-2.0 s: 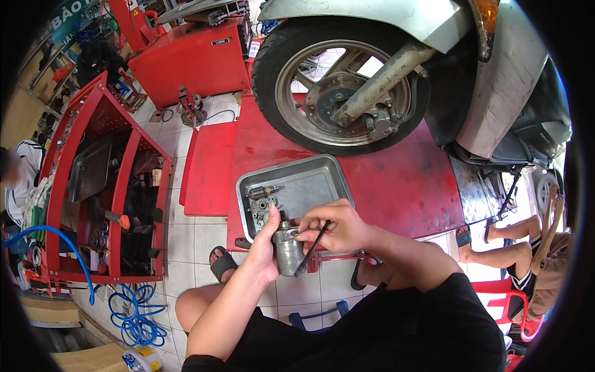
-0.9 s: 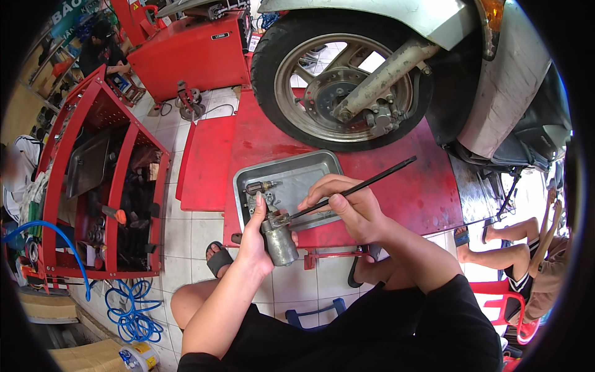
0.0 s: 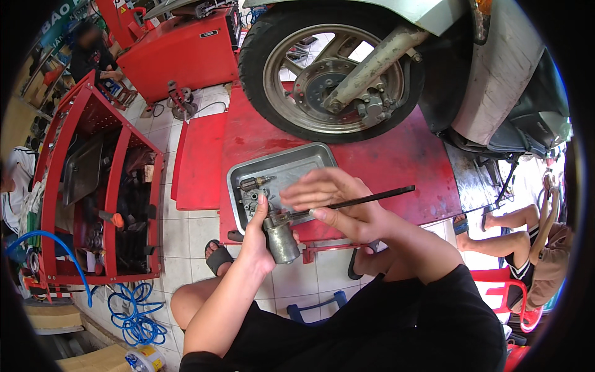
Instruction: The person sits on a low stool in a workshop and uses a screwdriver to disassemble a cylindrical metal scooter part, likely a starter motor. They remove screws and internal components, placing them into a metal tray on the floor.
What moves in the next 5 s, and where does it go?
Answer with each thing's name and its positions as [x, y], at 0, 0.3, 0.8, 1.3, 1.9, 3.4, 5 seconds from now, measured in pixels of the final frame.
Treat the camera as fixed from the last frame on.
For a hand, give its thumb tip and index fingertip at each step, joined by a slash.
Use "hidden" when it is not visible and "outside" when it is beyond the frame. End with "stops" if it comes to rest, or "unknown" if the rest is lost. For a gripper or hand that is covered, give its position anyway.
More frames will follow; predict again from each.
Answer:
cylindrical metal starter motor: [281, 239] [277, 238] [282, 237] [270, 230] [262, 229] [261, 225] [263, 214]
long black screwdriver: [351, 202] [348, 193] [352, 205] [338, 180] [330, 185] [338, 199] [293, 172]
left hand: [257, 195]/[285, 210] [254, 194]/[280, 210] [259, 194]/[288, 211] [243, 190]/[274, 200] [237, 189]/[268, 198] [229, 184]/[263, 196] [235, 186]/[263, 184]
right hand: [317, 212]/[302, 179] [308, 209]/[297, 207] [309, 221]/[300, 214] [302, 200]/[297, 174] [306, 202]/[296, 197] [315, 200]/[305, 200] [281, 205]/[277, 199]

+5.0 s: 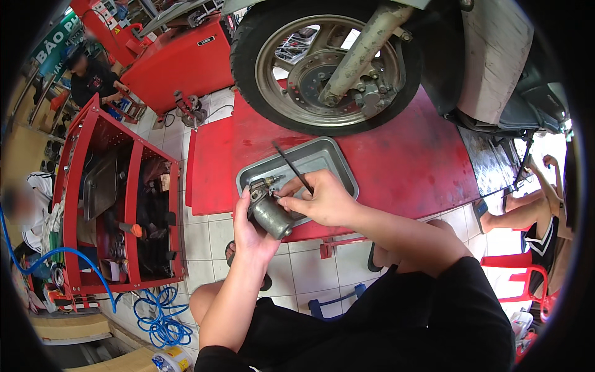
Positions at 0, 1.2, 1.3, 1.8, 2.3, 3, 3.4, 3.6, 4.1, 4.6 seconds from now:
cylindrical metal starter motor: [271, 215] [275, 218] [275, 219] [284, 222] [286, 222] [287, 222] [287, 223] [287, 223] [280, 218] [260, 212]
long black screwdriver: [296, 171] [285, 191] [283, 189] [287, 187] [287, 188] [288, 190] [287, 190] [289, 186] [312, 180] [318, 170]
left hand: [241, 190]/[268, 185] [246, 200]/[270, 191] [246, 200]/[272, 192] [254, 201]/[282, 193] [257, 200]/[282, 192] [258, 200]/[283, 194] [258, 201]/[282, 193] [259, 200]/[284, 193] [249, 197]/[282, 199] [226, 194]/[259, 193]
right hand: [286, 205]/[283, 199] [280, 204]/[281, 196] [279, 203]/[282, 197] [282, 206]/[287, 204] [282, 203]/[291, 206] [283, 203]/[293, 204] [283, 206]/[295, 205] [282, 206]/[292, 204] [300, 172]/[306, 171] [320, 182]/[310, 168]

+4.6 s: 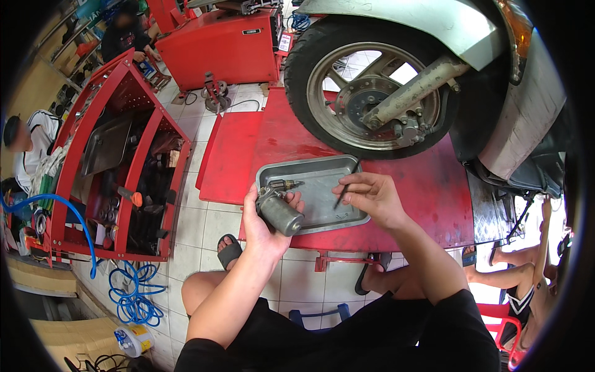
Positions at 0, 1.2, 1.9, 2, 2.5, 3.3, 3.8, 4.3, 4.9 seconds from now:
long black screwdriver: [347, 184] [317, 214] [314, 217] [316, 216] [317, 223] [320, 231] stops
left hand: [250, 186]/[281, 193] [241, 185]/[269, 191] [245, 186]/[267, 185] [249, 185]/[268, 183] [257, 186]/[271, 178] stops
right hand: [347, 196]/[339, 181] [334, 226]/[341, 219] [331, 228]/[335, 227] [330, 226]/[333, 229] [322, 228]/[321, 235] [315, 233]/[318, 238] [316, 235]/[311, 237] [317, 237]/[311, 231] [315, 236]/[312, 228]

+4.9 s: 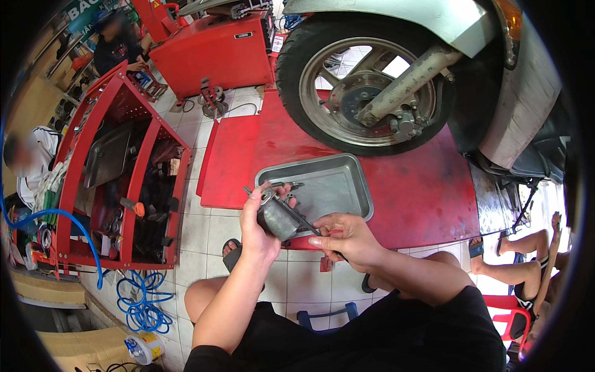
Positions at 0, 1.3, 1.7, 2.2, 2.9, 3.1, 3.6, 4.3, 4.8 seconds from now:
right hand: [315, 237]/[312, 230] [310, 237]/[306, 227] [320, 228]/[315, 228] [321, 229]/[315, 224] [318, 245]/[321, 238] [319, 237]/[322, 237] [320, 231]/[320, 237] [321, 229]/[317, 239] [322, 233]/[316, 249]

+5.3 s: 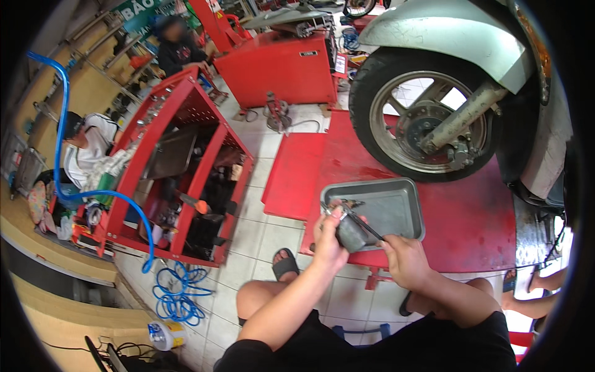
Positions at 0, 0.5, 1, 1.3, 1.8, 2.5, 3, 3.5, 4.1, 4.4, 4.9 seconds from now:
cylindrical metal starter motor: [349, 231] [349, 231] [352, 229] [352, 227] [352, 227] [357, 228] [349, 229] [320, 221] [328, 220] [339, 219] [354, 222]
long black screwdriver: [381, 239] [380, 240] [383, 237] [385, 229] [378, 235] [386, 236] [379, 234] [411, 223] [396, 217] [392, 188] [353, 224]
left hand: [335, 209]/[341, 202] [336, 212]/[343, 201] [340, 209]/[344, 203] [337, 207]/[341, 203] [336, 205]/[345, 206] [341, 207]/[352, 208] [336, 205]/[347, 209] [299, 195]/[313, 203] [299, 200]/[321, 200] [314, 196]/[328, 197] [327, 200]/[352, 202]
right hand: [383, 245]/[381, 244] [382, 245]/[381, 252] [385, 245]/[384, 248] [389, 239]/[391, 235] [381, 240]/[380, 251] [385, 239]/[385, 246] [382, 237]/[379, 250] [410, 227]/[414, 222] [395, 227]/[399, 223] [391, 206]/[388, 204] [368, 232]/[365, 222]

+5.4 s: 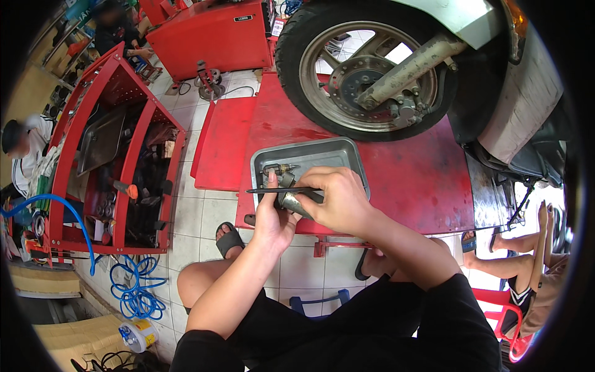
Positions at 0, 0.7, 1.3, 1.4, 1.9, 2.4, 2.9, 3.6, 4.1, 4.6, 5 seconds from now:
cylindrical metal starter motor: [295, 197] [295, 198] [296, 204] [295, 203] [299, 203] [303, 203] stops
long black screwdriver: [285, 190] [290, 195] [284, 198] [287, 194] [291, 195] [293, 193] stops
left hand: [269, 174]/[289, 177] [270, 174]/[290, 177] [272, 180]/[295, 181] [274, 179]/[295, 180] [278, 179]/[299, 183] [280, 179]/[302, 184] stops

